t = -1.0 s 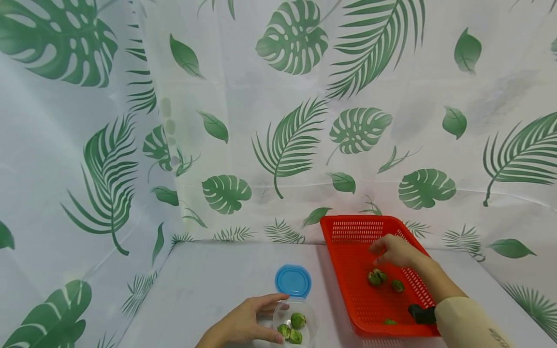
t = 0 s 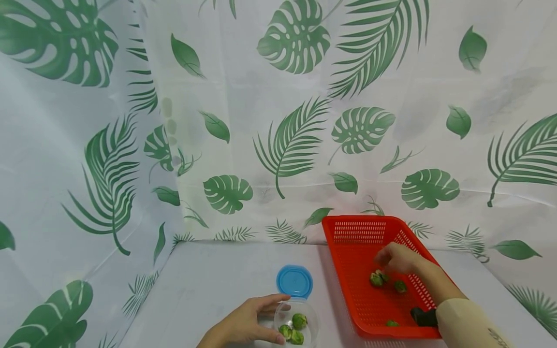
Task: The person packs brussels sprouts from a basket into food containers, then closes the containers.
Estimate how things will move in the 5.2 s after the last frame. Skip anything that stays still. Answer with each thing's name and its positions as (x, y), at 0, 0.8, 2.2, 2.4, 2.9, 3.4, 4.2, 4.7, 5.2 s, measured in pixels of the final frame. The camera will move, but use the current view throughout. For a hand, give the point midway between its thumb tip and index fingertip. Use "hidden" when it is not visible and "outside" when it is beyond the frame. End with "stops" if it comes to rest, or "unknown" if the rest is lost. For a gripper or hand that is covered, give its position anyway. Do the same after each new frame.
green brussels sprout: (382, 277) (382, 277) (382, 276) (381, 274) (380, 269) (380, 259) (377, 244) (368, 233) (357, 233)
right hand: (386, 265) (388, 271) (388, 272) (388, 271) (386, 267) (385, 258) (383, 244) (373, 233) (364, 233)

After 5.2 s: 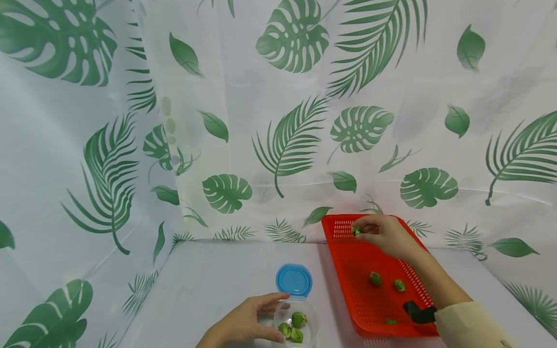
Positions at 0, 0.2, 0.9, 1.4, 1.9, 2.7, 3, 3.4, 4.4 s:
green brussels sprout: (356, 232) (353, 233) (344, 237) (339, 248) (330, 262) (326, 275) (323, 280) (317, 287) (309, 310)
right hand: (363, 232) (359, 233) (350, 238) (344, 248) (336, 265) (332, 276) (330, 279) (322, 286) (310, 312)

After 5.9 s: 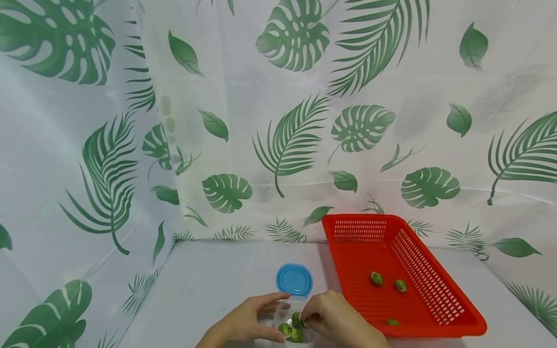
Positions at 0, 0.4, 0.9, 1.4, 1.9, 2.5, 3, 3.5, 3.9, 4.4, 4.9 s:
right hand: (310, 322) (308, 326) (308, 327) (309, 329) (309, 329) (308, 329) (309, 330) (309, 330) (308, 330) (307, 320) (315, 301)

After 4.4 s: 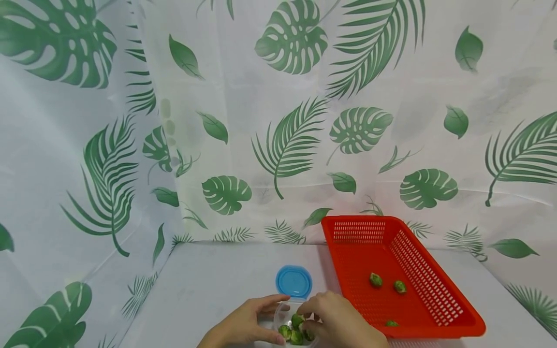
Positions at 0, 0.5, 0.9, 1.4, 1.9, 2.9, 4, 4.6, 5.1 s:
right hand: (307, 321) (314, 302) (327, 287) (340, 277) (353, 270) (365, 255) (368, 252) (372, 249) (374, 251)

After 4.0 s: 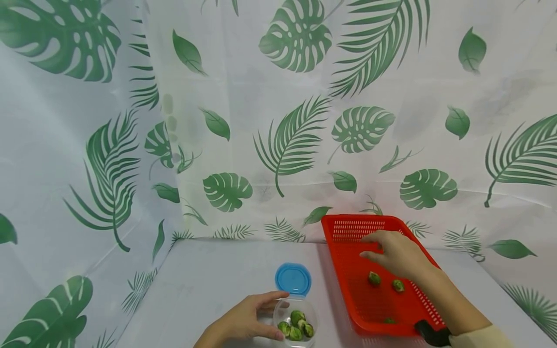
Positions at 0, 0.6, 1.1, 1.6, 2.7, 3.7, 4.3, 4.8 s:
right hand: (368, 251) (372, 248) (374, 250) (374, 256) (376, 266) (379, 275) stops

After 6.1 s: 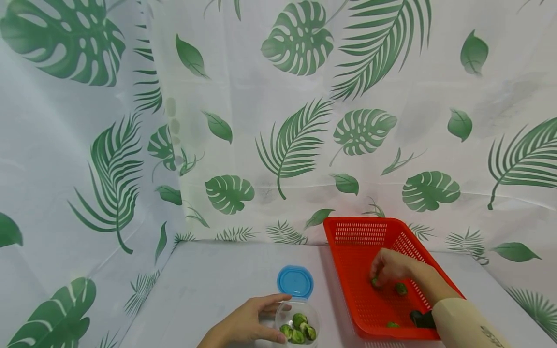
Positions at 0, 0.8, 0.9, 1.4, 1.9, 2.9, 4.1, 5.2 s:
green brussels sprout: (375, 281) (369, 267) (368, 266) (368, 260) (362, 253) (349, 250) (333, 258) (330, 267)
right hand: (382, 280) (374, 268) (373, 267) (371, 261) (367, 254) (353, 252) (340, 264) (337, 273)

